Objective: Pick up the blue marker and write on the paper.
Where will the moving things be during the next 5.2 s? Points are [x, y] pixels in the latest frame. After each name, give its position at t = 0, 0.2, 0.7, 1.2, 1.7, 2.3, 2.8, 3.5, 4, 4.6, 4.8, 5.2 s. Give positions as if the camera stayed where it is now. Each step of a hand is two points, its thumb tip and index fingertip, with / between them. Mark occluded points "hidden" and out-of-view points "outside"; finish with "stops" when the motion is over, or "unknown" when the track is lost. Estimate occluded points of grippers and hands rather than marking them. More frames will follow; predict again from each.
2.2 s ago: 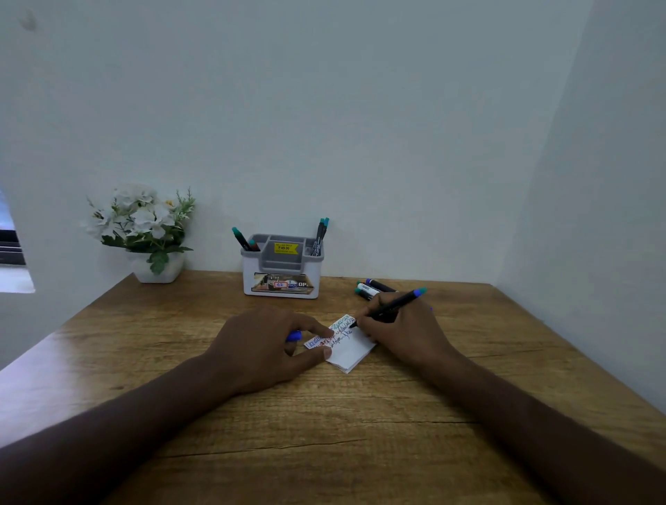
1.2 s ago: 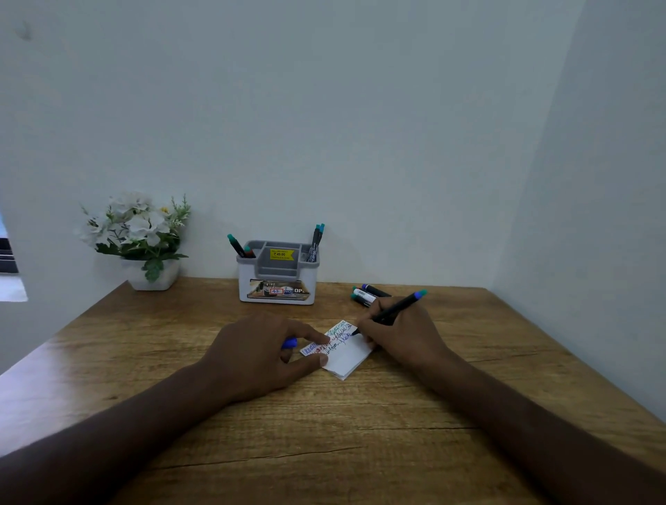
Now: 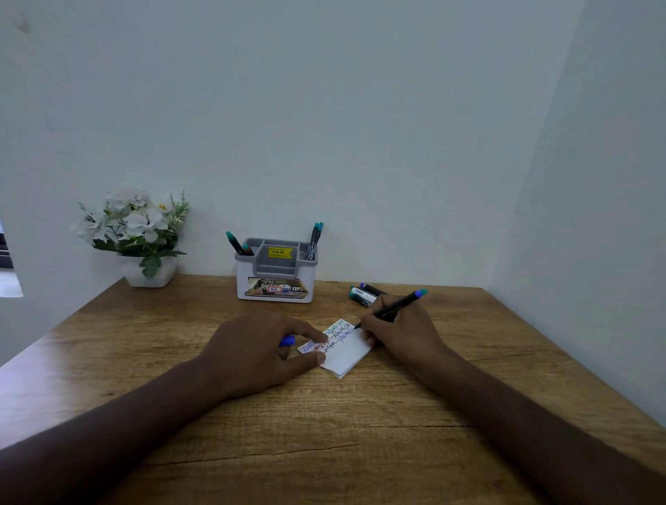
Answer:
blue marker with black barrel: [392, 307] [394, 308] [396, 300] [363, 320] [342, 328] [341, 315] [344, 299] [252, 207] [250, 226] [248, 247] stops
folded paper note: [338, 349] [338, 349] [338, 349] [338, 349] [338, 349] [338, 349] [338, 349] [338, 349] [338, 349] [354, 339] [351, 342] [341, 342]
blue marker cap: [287, 340] [287, 340] [284, 319] [288, 327] [292, 336] hidden hidden [252, 230] hidden hidden hidden hidden
left hand: [327, 352]/[330, 330] [326, 353]/[328, 330] [320, 334]/[309, 277] [321, 343]/[316, 276] [319, 348]/[324, 280] [325, 341]/[335, 281] [313, 316]/[328, 287] [243, 215]/[257, 175] [229, 223]/[244, 206] [327, 347]/[333, 320] stops
right hand: [366, 320]/[365, 324] [367, 318]/[367, 323] [361, 308]/[365, 302] [337, 321]/[329, 317] [319, 337]/[317, 326] [312, 324]/[312, 313] [336, 306]/[341, 280] [327, 333]/[327, 309] [323, 332]/[324, 314] [379, 304]/[379, 293] [390, 310]/[387, 302] [383, 309]/[382, 311]

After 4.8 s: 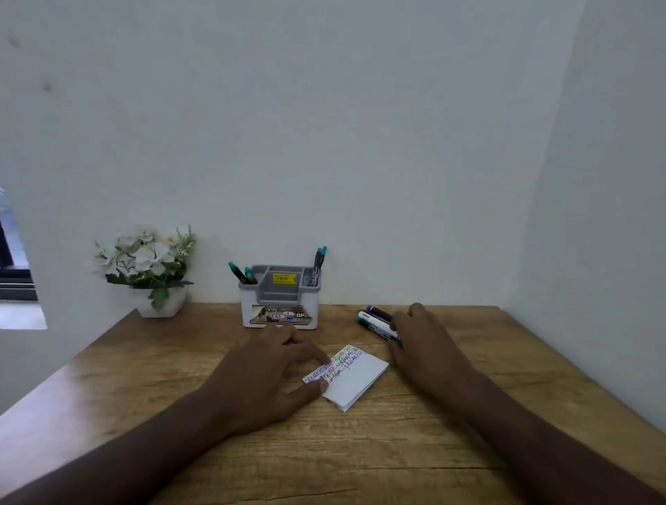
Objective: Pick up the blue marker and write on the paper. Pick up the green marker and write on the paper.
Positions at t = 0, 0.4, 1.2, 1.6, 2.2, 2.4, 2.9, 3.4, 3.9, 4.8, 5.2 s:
green marker with black barrel: [379, 331] [359, 334] [358, 324] [332, 346] [334, 351] [338, 344] [386, 302] [354, 337] [349, 356] [355, 367] [358, 364]
folded paper note: [348, 377] [340, 377] [340, 383] stops
green marker cap: hidden hidden [334, 357] hidden hidden hidden hidden [283, 361] stops
left hand: [326, 380]/[333, 353] [326, 377]/[330, 349] [331, 380]/[321, 347] [318, 350]/[330, 338] [319, 346]/[339, 334] [330, 344]/[338, 327] [320, 347]/[327, 335] [329, 374]/[327, 355] [326, 370]/[325, 354] [326, 373]/[326, 357] [326, 374]/[322, 360]
right hand: [396, 336]/[393, 327] [389, 335]/[388, 337] [349, 323]/[336, 337] [339, 342]/[330, 338] [334, 344]/[326, 371] [343, 335]/[321, 351] [397, 287]/[367, 293] [349, 354]/[343, 354] [346, 377]/[343, 378] stops

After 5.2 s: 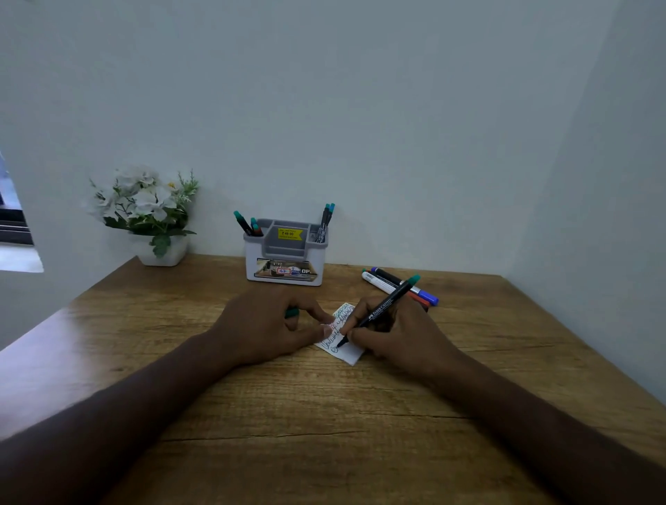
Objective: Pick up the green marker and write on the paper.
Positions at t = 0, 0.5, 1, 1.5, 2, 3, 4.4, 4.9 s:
green marker with black barrel: [380, 309] [381, 310] [385, 305] [383, 306] [387, 305] [391, 302] stops
right hand: [350, 329]/[345, 331] [351, 330]/[346, 331] [354, 323]/[350, 326] [353, 323]/[351, 327] [355, 321]/[354, 326] [361, 317]/[360, 321] [368, 315]/[367, 319] [369, 315]/[368, 319]

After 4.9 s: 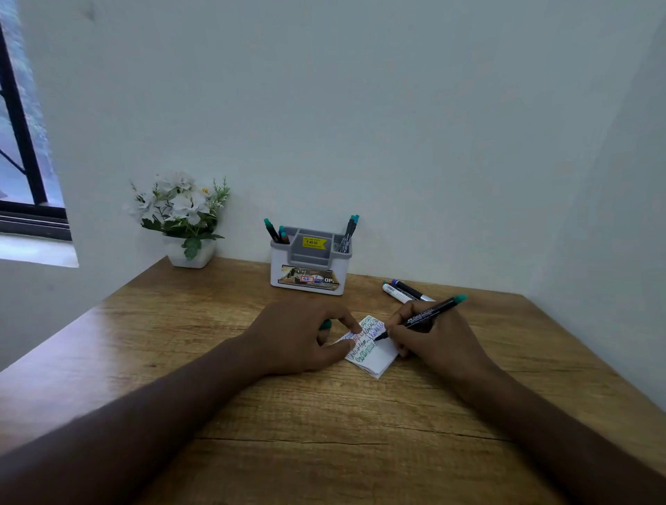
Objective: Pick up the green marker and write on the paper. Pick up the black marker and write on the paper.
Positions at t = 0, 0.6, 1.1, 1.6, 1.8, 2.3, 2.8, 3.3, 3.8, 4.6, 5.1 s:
green marker with black barrel: [420, 318] [425, 315] [402, 321] [388, 321] [383, 321] [379, 326] [395, 296] [367, 194] [341, 228] [344, 233] [344, 233]
black marker with white barrel: [401, 297] [401, 297] [401, 297] [401, 297] [401, 297] [401, 297] [401, 297] [401, 297] [409, 298] [422, 301] [420, 254]
folded paper note: [371, 348] [372, 348] [374, 360] [373, 361] [372, 360] [371, 368] [382, 353] [381, 348] [381, 348] [380, 348] [371, 350]
green marker cap: [326, 325] [325, 325] [328, 320] [328, 322] [328, 327] [344, 319] [360, 312] [347, 221] hidden hidden hidden
left hand: [357, 337]/[359, 320] [358, 339]/[360, 323] [359, 349]/[362, 275] [360, 348]/[362, 274] [363, 348]/[366, 283] [364, 350]/[377, 297] [363, 340]/[352, 296] [361, 342]/[357, 318] [362, 341]/[358, 319] [357, 333]/[357, 324] [359, 324]/[355, 296]
right hand: [392, 328]/[391, 332] [397, 327]/[397, 332] [384, 321]/[370, 316] [371, 325]/[370, 315] [367, 325]/[366, 314] [351, 335]/[354, 326] [393, 289]/[397, 280] [360, 199]/[390, 157] [337, 240]/[340, 200] [426, 309]/[424, 307] [404, 274]/[402, 267]

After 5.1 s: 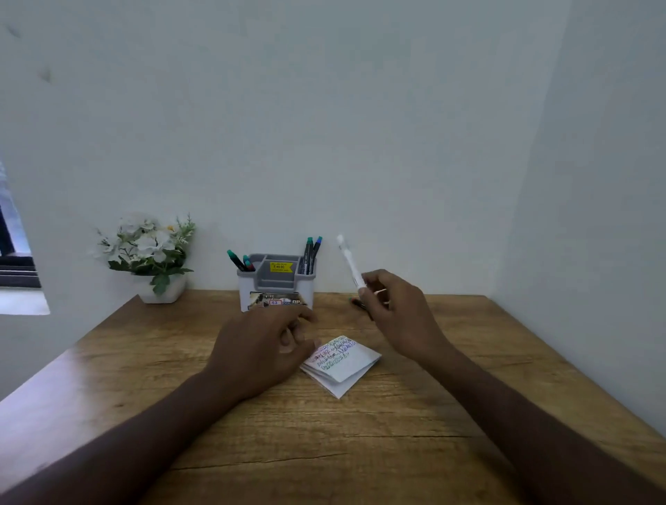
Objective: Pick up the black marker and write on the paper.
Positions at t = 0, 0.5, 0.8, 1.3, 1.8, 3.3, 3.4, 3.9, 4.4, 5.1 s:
black marker with white barrel: [356, 274] [330, 306] [324, 300] [356, 295] [378, 324] [378, 328] [379, 327] [383, 326] [386, 324] [389, 321]
left hand: [320, 342]/[316, 316] [316, 321]/[318, 323] [318, 318]/[319, 325] [345, 351]/[331, 305] [343, 377]/[334, 338] stops
right hand: [361, 290]/[360, 283] [319, 311]/[314, 312] [315, 308]/[314, 316] [369, 294]/[355, 300] [363, 339]/[366, 337] [365, 339]/[367, 337] [367, 338]/[367, 338] [371, 335]/[371, 336] [374, 332]/[373, 337] [376, 330]/[375, 332]

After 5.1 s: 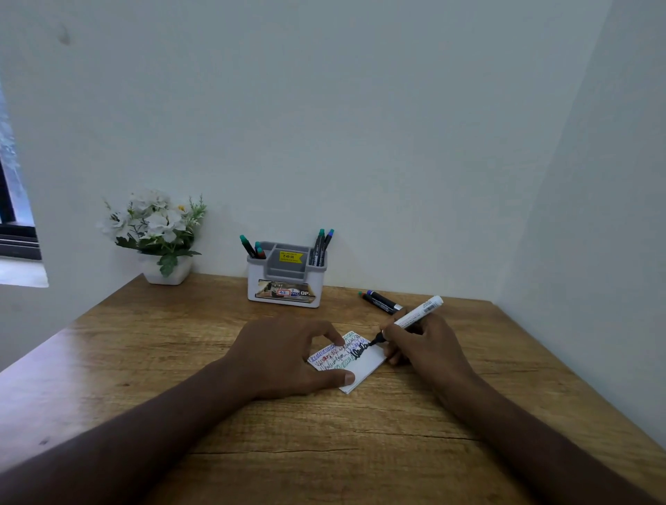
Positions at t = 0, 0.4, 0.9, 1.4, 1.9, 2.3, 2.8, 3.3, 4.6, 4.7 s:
black marker with white barrel: [408, 319] [397, 325] [422, 308] [413, 305] [404, 304] [392, 309] [377, 311] [367, 311] [267, 241] [264, 244]
black marker cap: hidden hidden hidden hidden [319, 311] [326, 318] [333, 320] [323, 326] hidden hidden
left hand: [354, 370]/[343, 334] [354, 370]/[343, 334] [353, 363]/[342, 333] [316, 313]/[336, 286] [325, 322]/[331, 293] [330, 332]/[337, 310] [335, 325]/[346, 303] [335, 331]/[346, 312] [346, 351]/[340, 327] [344, 350]/[339, 324]
right hand: [386, 327]/[385, 329] [374, 335]/[374, 339] [398, 313]/[398, 315] [407, 305]/[394, 305] [399, 304]/[394, 302] [390, 310]/[382, 307] [381, 310]/[369, 306] [371, 309]/[360, 311] [279, 239]/[281, 215] [297, 246]/[292, 211]

